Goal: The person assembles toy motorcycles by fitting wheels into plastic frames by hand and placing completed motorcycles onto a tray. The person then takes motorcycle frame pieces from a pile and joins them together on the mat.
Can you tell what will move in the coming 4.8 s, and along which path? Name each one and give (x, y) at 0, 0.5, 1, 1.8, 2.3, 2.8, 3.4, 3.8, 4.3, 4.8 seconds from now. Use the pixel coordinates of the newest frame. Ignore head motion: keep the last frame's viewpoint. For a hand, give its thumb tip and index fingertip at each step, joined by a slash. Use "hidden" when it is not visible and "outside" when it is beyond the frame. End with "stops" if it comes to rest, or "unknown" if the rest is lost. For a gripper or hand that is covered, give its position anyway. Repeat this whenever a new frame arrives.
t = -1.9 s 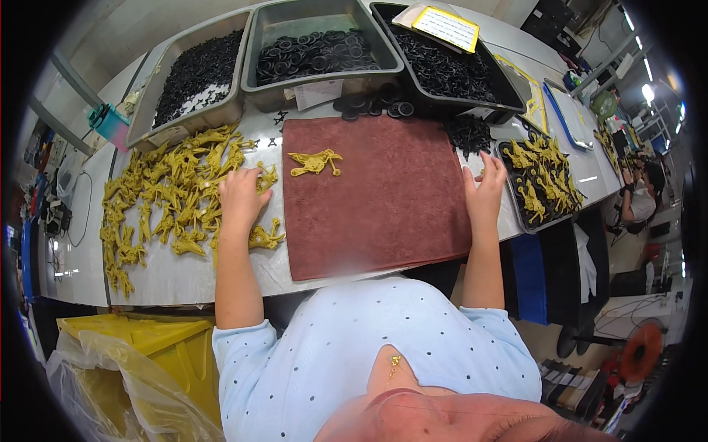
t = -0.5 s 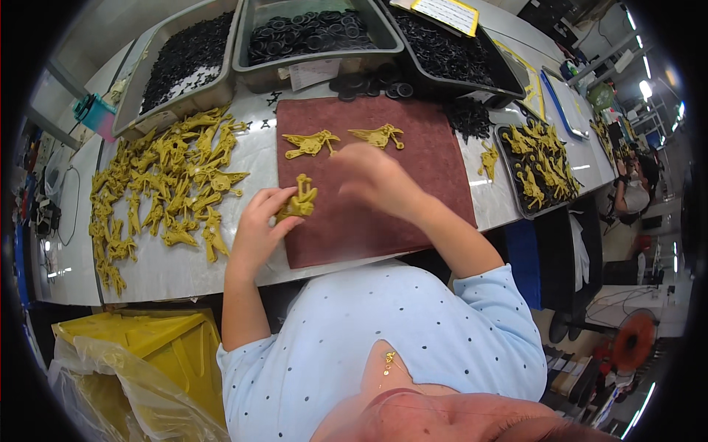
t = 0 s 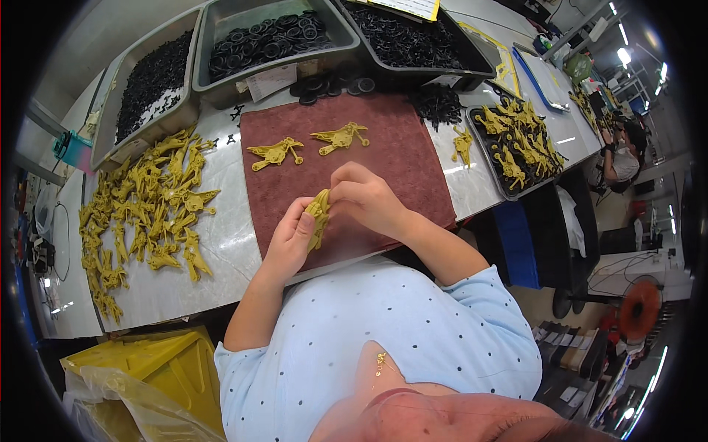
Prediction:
yellow motorcycle frame piece: (317, 217) (301, 221) (382, 147) (411, 130) (404, 130) stops
yellow motorcycle frame half: hidden (358, 250) (474, 155) (463, 155) (463, 155) (463, 155) (463, 155) (463, 155) (463, 155) hidden
yellow motorcycle frame piece: (195, 256) (195, 256) (195, 256) (195, 256) (195, 256) (284, 233) (316, 244) (318, 257) (304, 245) (294, 209)
yellow motorcycle frame half: hidden hidden hidden hidden hidden hidden hidden hidden (344, 260) (471, 154)
left hand: (309, 213)/(325, 205) (290, 200)/(308, 207) (385, 138)/(383, 136) (399, 141)/(401, 125) (237, 212)/(217, 201) (286, 243)/(278, 219) (315, 237)/(322, 232) (312, 245)/(326, 241) (302, 233)/(321, 235) (285, 206)/(290, 197)
right hand: (333, 215)/(333, 201) (374, 227)/(379, 222) (482, 158)/(482, 161) (477, 161)/(482, 158) (497, 167)/(508, 160) (345, 201)/(338, 190) (330, 231)/(325, 217) (336, 242)/(335, 231) (354, 242)/(354, 235) (482, 165)/(485, 168)

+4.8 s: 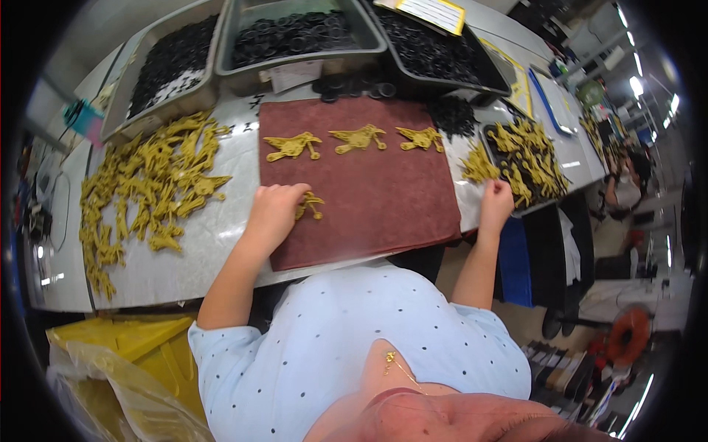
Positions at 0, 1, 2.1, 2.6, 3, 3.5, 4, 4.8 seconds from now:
yellow motorcycle frame piece: (207, 186) (244, 177) (192, 181) (223, 160) (344, 188) (352, 178) (367, 203) (410, 223)
yellow motorcycle frame half: hidden hidden hidden (480, 186) (489, 207) (480, 200) (488, 200) (488, 200)
left hand: (296, 199)/(302, 191) (226, 178)/(236, 147) (194, 189)/(196, 175) (221, 165)/(219, 155) (336, 200)/(335, 183) (339, 189)/(334, 176) (376, 224)/(375, 206) (390, 251)/(410, 242)
right hand: (491, 180)/(493, 183) (478, 176)/(487, 167) (467, 189)/(497, 173) (474, 179)/(499, 171) (408, 183)/(421, 161) (474, 196)/(484, 190) (376, 226)/(381, 211) (393, 243)/(414, 236)

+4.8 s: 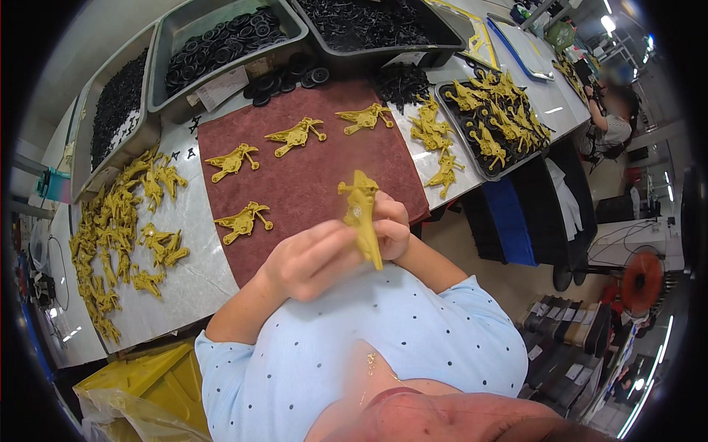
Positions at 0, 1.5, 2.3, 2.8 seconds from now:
yellow motorcycle frame piece: (361, 215) (329, 186) stops
yellow motorcycle frame piece: (158, 241) (158, 241) (151, 240) (140, 216)
left hand: (338, 253)/(353, 243) (311, 204)/(304, 187) (167, 244)/(156, 232) (151, 228)/(147, 221)
right hand: (343, 242)/(361, 233) (444, 163)/(443, 155) (441, 156)/(434, 148) (427, 163)/(421, 159)

